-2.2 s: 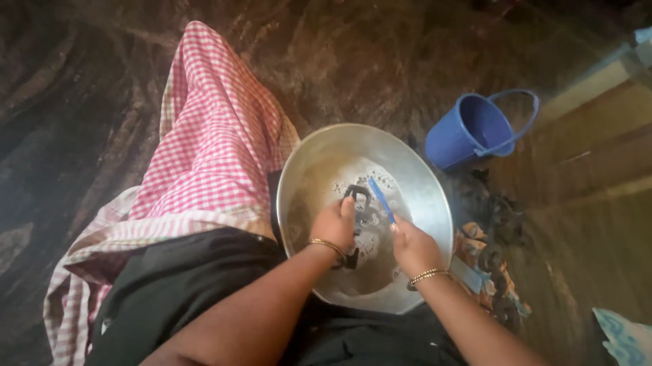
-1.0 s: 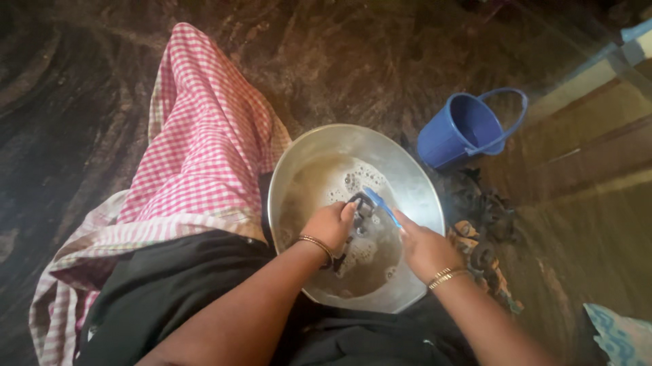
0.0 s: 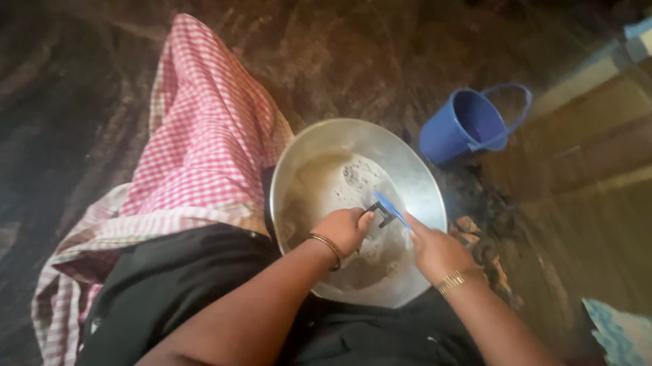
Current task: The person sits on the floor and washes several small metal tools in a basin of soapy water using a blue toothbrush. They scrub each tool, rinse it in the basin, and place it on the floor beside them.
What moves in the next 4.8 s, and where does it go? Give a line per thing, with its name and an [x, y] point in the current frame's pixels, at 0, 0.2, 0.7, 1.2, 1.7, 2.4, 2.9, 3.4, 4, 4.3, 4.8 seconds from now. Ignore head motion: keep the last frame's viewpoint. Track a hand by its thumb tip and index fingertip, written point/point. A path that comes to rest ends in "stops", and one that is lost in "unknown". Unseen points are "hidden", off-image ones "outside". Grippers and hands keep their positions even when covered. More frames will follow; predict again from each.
blue toothbrush: [395, 212] [403, 219] [409, 223] [404, 220] [403, 226] [386, 216] [367, 231] [384, 224] [397, 208] [382, 232] [402, 215]
black metal pronged burner ring: [367, 224] [360, 223] [357, 224] [356, 226] [356, 224] [351, 224] [360, 224] [354, 225] [348, 225] [345, 204] [342, 203]
left hand: [370, 214]/[366, 223] [366, 206]/[361, 217] [362, 205]/[356, 214] [364, 207]/[358, 216] [362, 208]/[357, 215] [378, 233]/[350, 225] [381, 235]/[347, 208] [381, 236]/[348, 197] [369, 209]/[347, 200] [354, 185]/[340, 204] [346, 195]/[333, 201]
right hand: [416, 237]/[408, 214] [423, 244]/[413, 220] [426, 245]/[416, 222] [423, 247]/[413, 224] [422, 253]/[414, 229] [402, 245]/[394, 227] [398, 247]/[388, 228] [403, 250]/[396, 233] [414, 231]/[410, 213] [391, 244]/[388, 234] [413, 241]/[410, 225]

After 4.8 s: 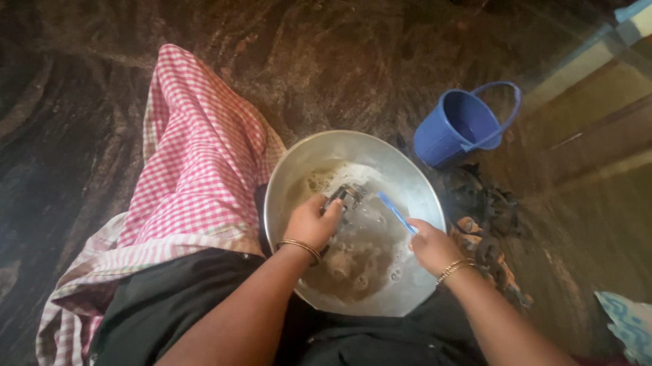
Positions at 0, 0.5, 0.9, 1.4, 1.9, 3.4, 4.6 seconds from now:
blue toothbrush: [398, 215] [498, 220] [487, 249] [453, 285] [445, 280] [376, 221] [372, 220]
black metal pronged burner ring: [334, 210] [336, 214] [342, 227] [339, 225] [317, 220] [340, 232] [343, 237]
left hand: [337, 202]/[326, 209] [352, 248]/[345, 243] [337, 275]/[350, 261] [343, 268]/[352, 246] [310, 246]/[316, 239] [352, 229]/[350, 238] [354, 234]/[346, 236]
right hand: [412, 240]/[408, 223] [500, 250]/[495, 242] [493, 269]/[487, 267] [463, 300]/[458, 289] [457, 299]/[452, 289] [400, 243]/[395, 234] [396, 242]/[393, 233]

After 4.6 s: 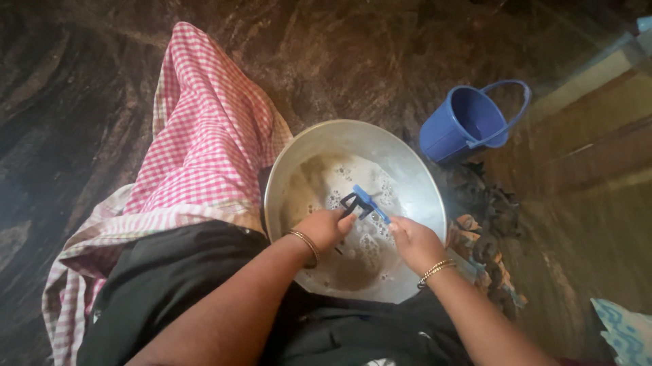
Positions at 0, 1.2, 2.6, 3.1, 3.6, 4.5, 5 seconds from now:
blue toothbrush: [375, 207] [372, 212] [380, 216] [354, 234] [370, 223] [380, 215] [361, 235]
left hand: [356, 217]/[348, 219] [359, 232]/[347, 225] [350, 253]/[338, 236] [348, 254]/[340, 238] [348, 255]/[334, 239] [352, 251]/[343, 238] [349, 266]/[355, 240]
right hand: [396, 230]/[394, 222] [390, 238]/[388, 232] [394, 247]/[391, 239] [390, 253]/[382, 243] [393, 247]/[387, 237] stops

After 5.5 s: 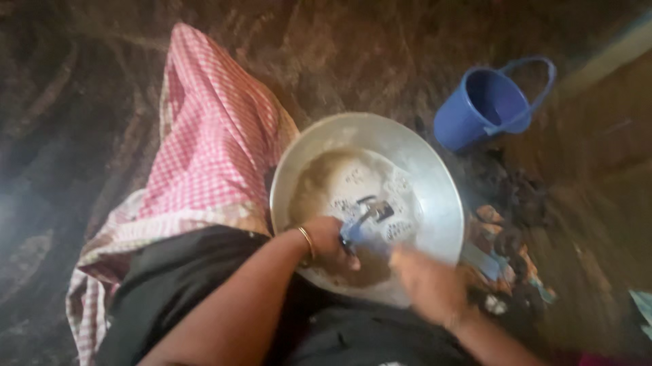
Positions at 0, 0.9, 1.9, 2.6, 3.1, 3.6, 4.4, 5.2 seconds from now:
blue toothbrush: [369, 240] [365, 238] [377, 253] [364, 237] [372, 244] [373, 237] [371, 246] [373, 248]
left hand: [352, 271]/[343, 255] [352, 253]/[346, 250] [356, 255]/[347, 245] [356, 254]/[356, 244] [355, 250]/[351, 242] [353, 254]/[344, 248] [354, 256]/[349, 246] [355, 258]/[350, 249]
right hand: [400, 260]/[397, 245] [390, 262]/[393, 257] [395, 271]/[401, 268] [387, 262]/[389, 255] [396, 268]/[402, 266] [398, 262]/[401, 257] stops

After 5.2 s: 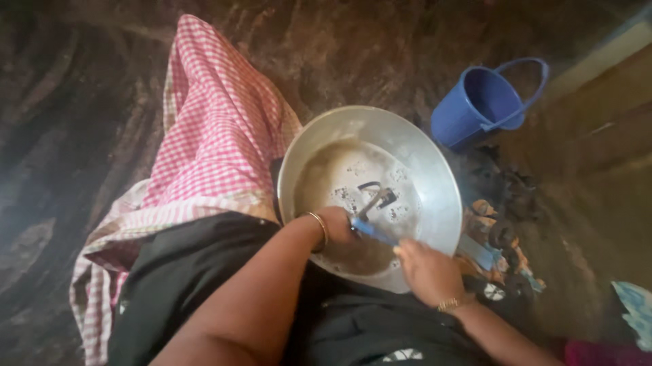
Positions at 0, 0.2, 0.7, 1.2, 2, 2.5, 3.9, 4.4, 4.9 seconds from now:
blue toothbrush: [377, 235] [376, 236] [384, 225] [387, 228] [394, 212] [384, 206] [377, 212] [381, 222] [380, 213]
left hand: [360, 244]/[353, 236] [361, 242]/[353, 237] [357, 246]/[347, 238] [360, 250]/[346, 241] [350, 251]/[340, 242] [364, 239]/[361, 219] [361, 205]/[358, 197] [366, 206]/[365, 196] [369, 219]/[369, 211]
right hand: [403, 251]/[401, 244] [402, 250]/[405, 245] [409, 244]/[407, 240] [400, 242]/[403, 240] [404, 231]/[407, 239] [394, 226]/[397, 234] [386, 231]/[384, 237] stops

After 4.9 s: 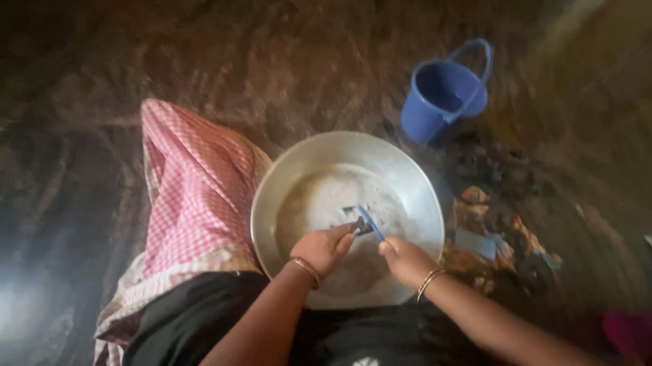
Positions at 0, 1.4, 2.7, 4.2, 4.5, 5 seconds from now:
blue toothbrush: [373, 225] [359, 229] [362, 221] [368, 216] [367, 212] [364, 224]
black metal pronged burner ring: [348, 230] [346, 223] [345, 219] [342, 217] [341, 216] [346, 220]
left hand: [350, 236]/[353, 227] [346, 224]/[345, 230] stops
right hand: [382, 244]/[382, 249] [380, 241]/[381, 244] [379, 239]/[377, 236] [376, 238]/[378, 236] [377, 239]/[379, 238] [378, 241]/[380, 241]

